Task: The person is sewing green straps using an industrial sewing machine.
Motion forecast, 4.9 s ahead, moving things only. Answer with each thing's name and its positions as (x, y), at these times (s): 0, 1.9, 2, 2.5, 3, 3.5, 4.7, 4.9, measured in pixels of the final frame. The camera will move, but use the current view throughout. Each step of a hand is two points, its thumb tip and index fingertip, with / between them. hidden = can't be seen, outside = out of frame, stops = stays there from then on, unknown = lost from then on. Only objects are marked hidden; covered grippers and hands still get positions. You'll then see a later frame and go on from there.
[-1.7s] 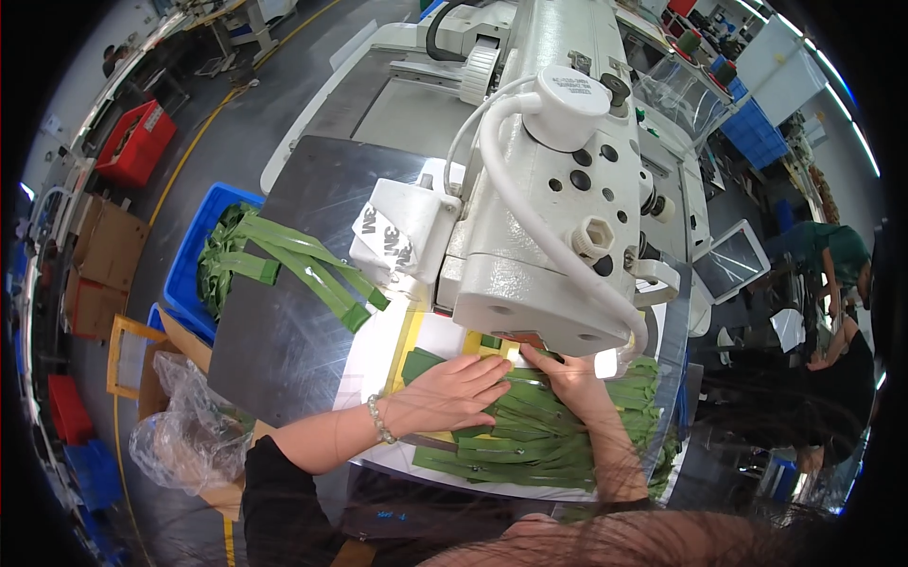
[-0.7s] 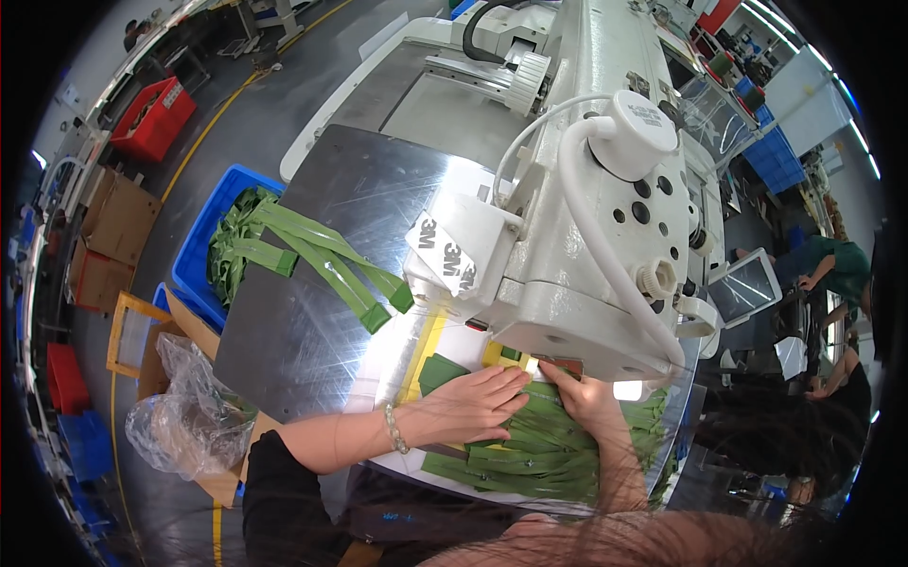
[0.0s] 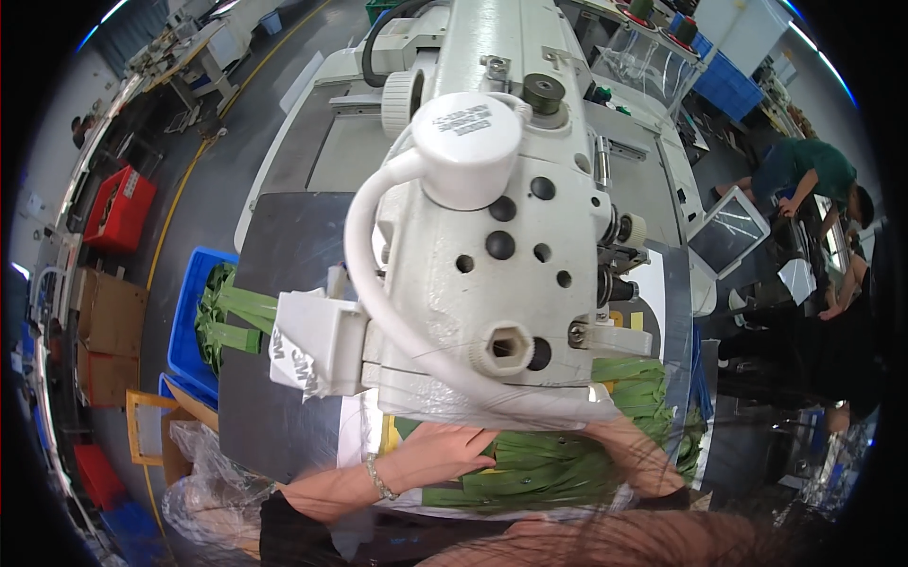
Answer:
left hand: (492, 461)/(495, 424) (497, 463)/(502, 421) (497, 462)/(502, 421) (499, 461)/(504, 419) (499, 461)/(504, 418) (502, 455)/(508, 410) (458, 394)/(469, 371) (458, 396)/(472, 374)
right hand: (531, 398)/(515, 382) (541, 406)/(531, 378) (541, 406)/(531, 377) (549, 398)/(538, 390) (552, 396)/(540, 387) (547, 393)/(532, 380) (520, 398)/(508, 381) (518, 395)/(508, 382)

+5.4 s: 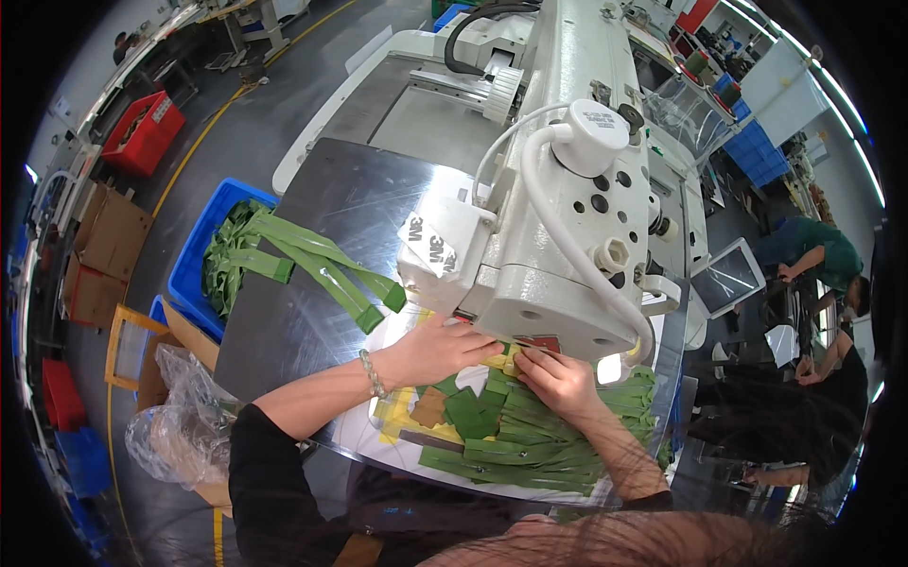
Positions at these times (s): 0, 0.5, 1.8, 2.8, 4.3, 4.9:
green zipper strap: (514, 352) hidden (572, 354) (563, 349) (529, 346) (518, 350)
left hand: (471, 359)/(497, 345) (474, 361)/(495, 346) (472, 355)/(493, 333) (460, 347)/(480, 326) (471, 352)/(468, 310) (474, 361)/(465, 333)
right hand: (526, 374)/(521, 359) (511, 377)/(510, 346) (504, 367)/(508, 338) (494, 373)/(504, 353) (538, 305)/(550, 295) (523, 367)/(530, 355)

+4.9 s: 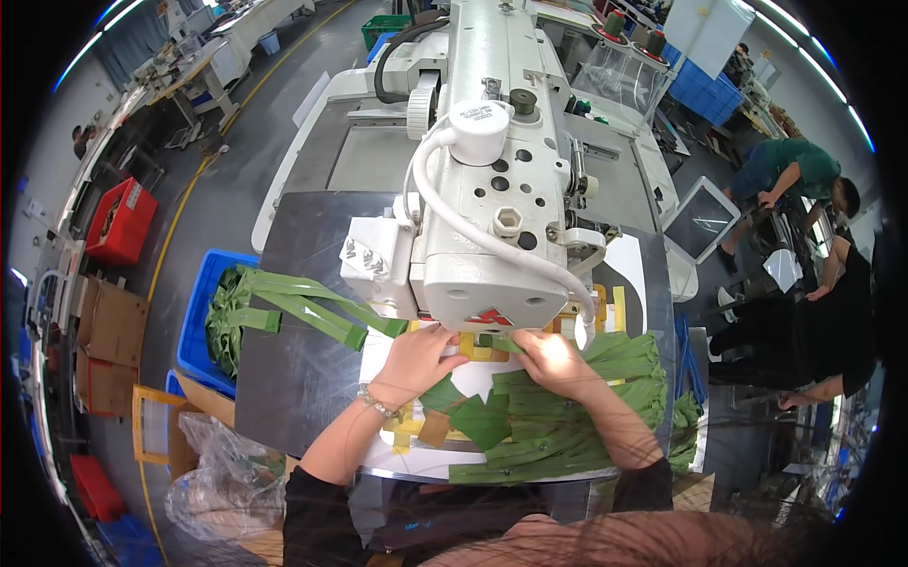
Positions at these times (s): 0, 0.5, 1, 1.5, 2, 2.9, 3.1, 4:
green zipper strap: (508, 343) (503, 454) (530, 435) (532, 431) (498, 423) (345, 322) stops
small green fabric patch: hidden hidden hidden hidden hidden (435, 425) (434, 421) (465, 457)
green strap with end tab: (312, 313) (312, 313) (312, 313) (312, 313) (312, 313) (304, 349) (297, 345) (297, 345)
left hand: (465, 363)/(451, 339) (478, 372)/(474, 354) (489, 368)/(500, 355) (477, 364)/(474, 345) (489, 367)/(492, 335) (298, 337)/(281, 314) (435, 443)/(442, 402) (476, 471)/(469, 435)
right hand: (512, 357)/(516, 344) (516, 465)/(535, 456) (544, 455)/(572, 446) (551, 459)/(575, 450) (514, 474)/(507, 445) (501, 478)/(491, 446) (493, 463)/(483, 427) (488, 458)/(484, 458)

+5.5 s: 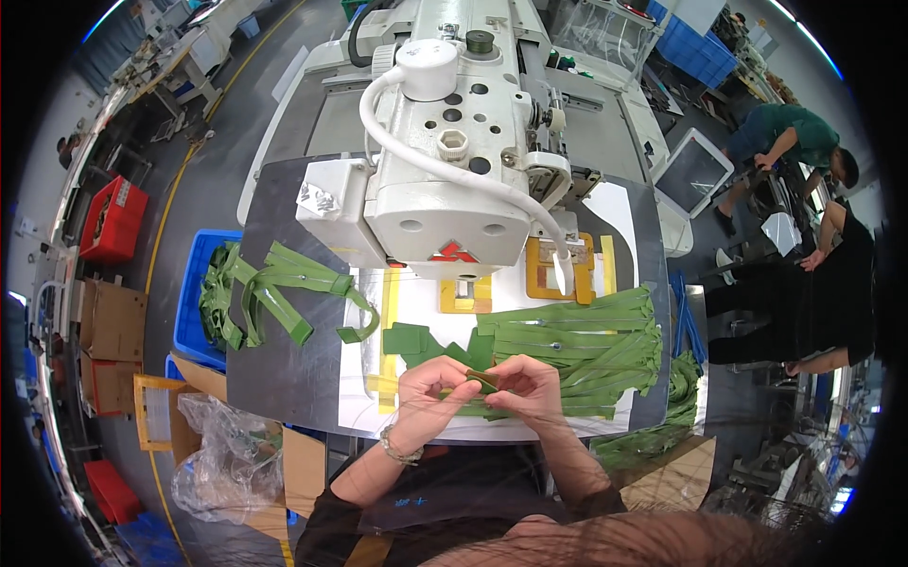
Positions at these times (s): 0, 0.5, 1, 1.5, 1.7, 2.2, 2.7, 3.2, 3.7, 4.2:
small green fabric patch: (480, 377) (480, 371) (478, 368) (477, 364) (479, 365) (479, 365) (472, 333) (465, 291) stops
left hand: (474, 386)/(467, 387) (479, 379)/(467, 380) (478, 379)/(467, 378) (479, 374)/(462, 378) (478, 374)/(462, 376) (480, 374)/(460, 377) (466, 348)/(449, 346) (454, 331)/(456, 308) (465, 339)/(471, 306) (462, 333)/(466, 298)
right hand: (485, 398)/(488, 375) (485, 381)/(490, 374) (484, 378)/(489, 376) (485, 373)/(488, 374) (487, 372)/(488, 371) (486, 374)/(490, 371) (476, 345)/(489, 344) (467, 284)/(476, 294) stops

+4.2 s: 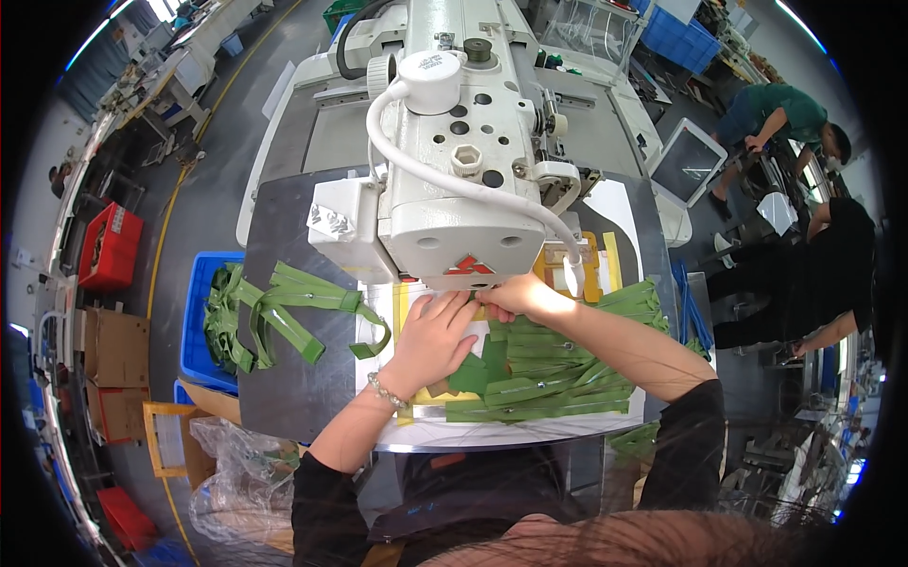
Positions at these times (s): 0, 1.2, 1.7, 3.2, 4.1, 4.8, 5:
green zipper strap: hidden hidden hidden (585, 338) (522, 304) (504, 296) (510, 296)
left hand: (472, 340)/(474, 305) (451, 327)/(468, 296) (450, 331)/(468, 298) (440, 327)/(461, 300) stops
right hand: (477, 295)/(484, 302) (515, 311)/(487, 300) (518, 323)/(486, 303) (586, 358)/(589, 339) (552, 316)/(552, 309) (518, 285)/(516, 268) (510, 268)/(511, 253)

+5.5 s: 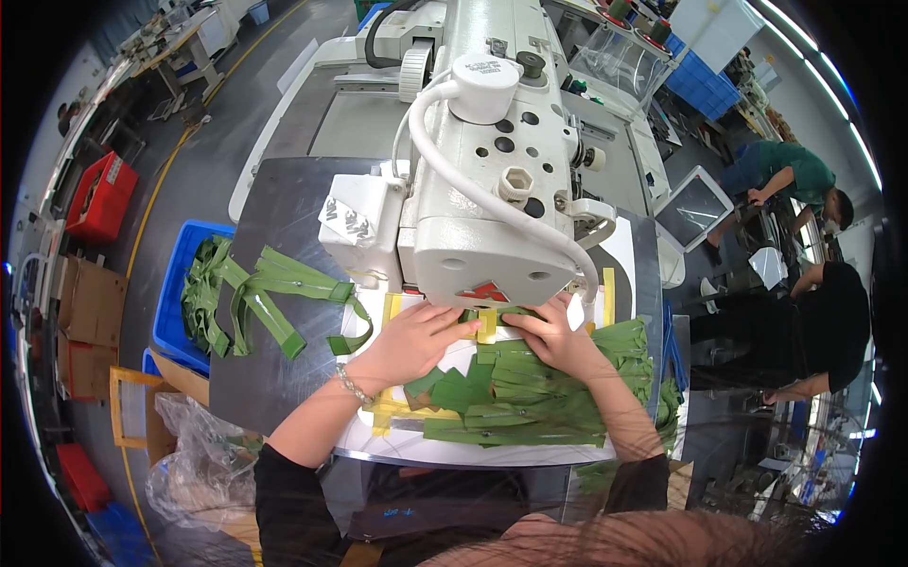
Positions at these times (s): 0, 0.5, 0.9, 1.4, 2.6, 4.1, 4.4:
left hand: (448, 345)/(477, 321) (464, 373)/(484, 336) stops
right hand: (522, 336)/(509, 321) (530, 335)/(512, 320) (533, 332)/(517, 320) (536, 333)/(521, 321) (528, 346)/(521, 331) (526, 354)/(520, 332) (521, 355)/(508, 334)

